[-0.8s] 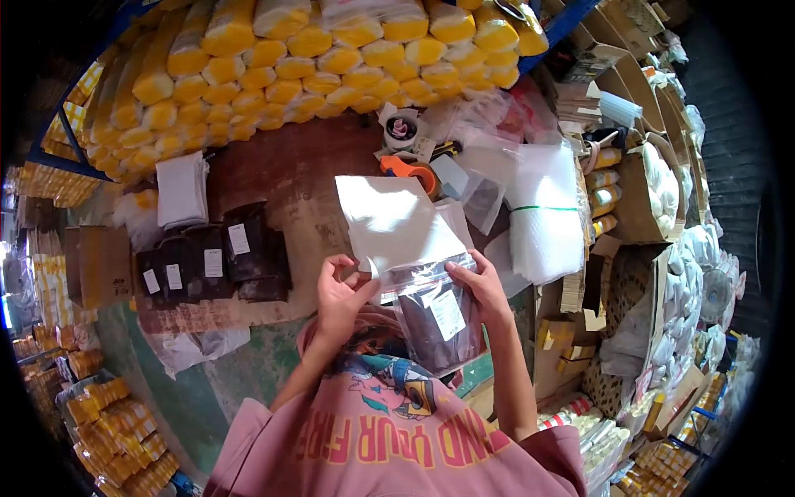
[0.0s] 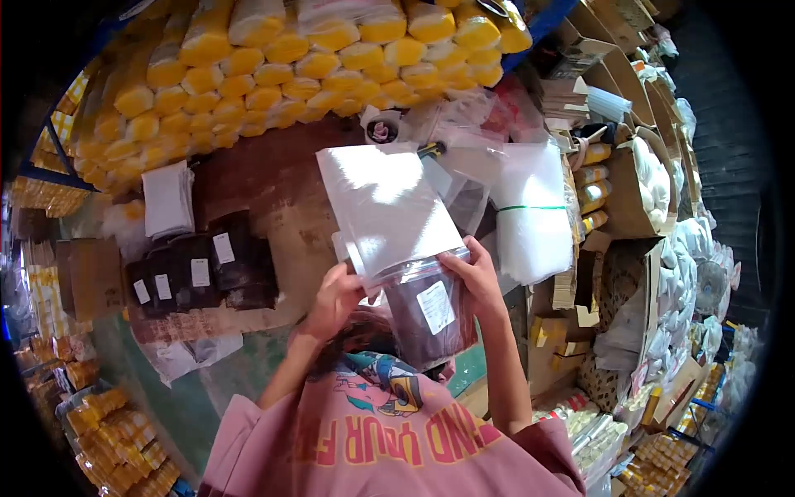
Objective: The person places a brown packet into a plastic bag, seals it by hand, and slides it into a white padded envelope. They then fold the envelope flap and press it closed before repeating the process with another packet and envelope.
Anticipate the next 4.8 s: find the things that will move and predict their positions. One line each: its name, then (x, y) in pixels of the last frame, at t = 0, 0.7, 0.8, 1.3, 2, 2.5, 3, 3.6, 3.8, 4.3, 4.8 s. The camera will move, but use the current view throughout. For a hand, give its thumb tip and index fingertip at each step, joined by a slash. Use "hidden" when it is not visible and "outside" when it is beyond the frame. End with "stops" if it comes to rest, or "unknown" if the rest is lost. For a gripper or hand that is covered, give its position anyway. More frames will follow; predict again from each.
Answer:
white padded envelope: (388, 209) (429, 209) (432, 202) (392, 200) (374, 198) (365, 203) (367, 227) (365, 236) (350, 242) (368, 261) (363, 266)
brown packet in clear plastic bag: (430, 314) (445, 312) (442, 303) (384, 299) (372, 293) (376, 301) (376, 299) (374, 293) (359, 297) (374, 314) (366, 312)
left hand: (371, 278)/(382, 259) (421, 272)/(425, 256) (411, 256)/(421, 246) (361, 255)/(376, 237) (323, 255)/(343, 247) (323, 273)/(333, 288) (334, 279)/(337, 290) (328, 284)/(331, 290) (315, 293)/(321, 298) (325, 299)/(326, 317) (321, 304)/(330, 313)
right hand: (443, 255)/(450, 249) (482, 260)/(477, 260) (479, 251)/(477, 247) (409, 251)/(406, 229) (401, 263)/(397, 242) (402, 270)/(397, 249) (411, 264)/(401, 270) (409, 264)/(399, 272) (396, 263)/(386, 272) (421, 288)/(412, 297) (414, 291)/(403, 301)

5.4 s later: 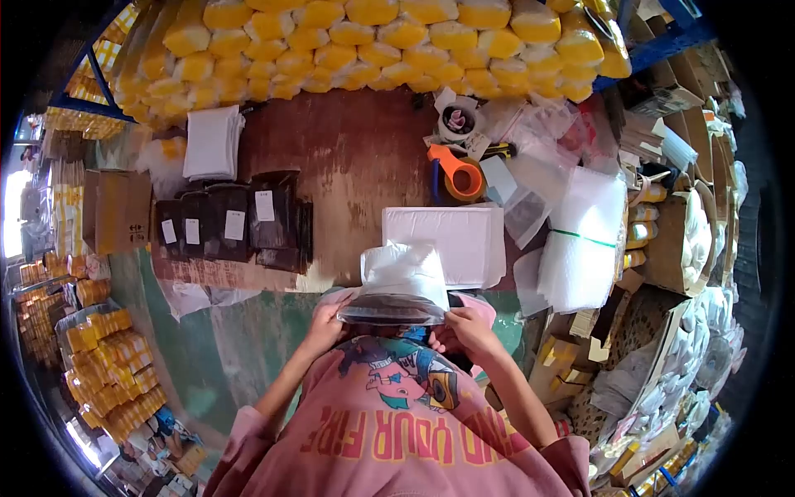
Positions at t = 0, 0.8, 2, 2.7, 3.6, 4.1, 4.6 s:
white padded envelope: (401, 275) (382, 286) (347, 289) (367, 282) (343, 274) (359, 249) (376, 236)
brown packet in clear plastic bag: (391, 309) (375, 312) (348, 294) hidden hidden hidden hidden
stack of white padded envelopes: (445, 246) (445, 246) (445, 246) (445, 246) (454, 242) (501, 241) (494, 244)
left hand: (349, 305)/(359, 304) (332, 301)/(329, 296) (347, 333)/(342, 334) (373, 337)/(383, 322) (309, 305)/(316, 293) (332, 264)/(334, 259) (379, 284)/(376, 281)
right hand: (444, 313)/(433, 325) (424, 315)/(429, 322) (415, 269)/(411, 282) (394, 253)/(384, 253) (380, 271)/(380, 264) (434, 272)/(429, 261) (397, 259)/(396, 250)

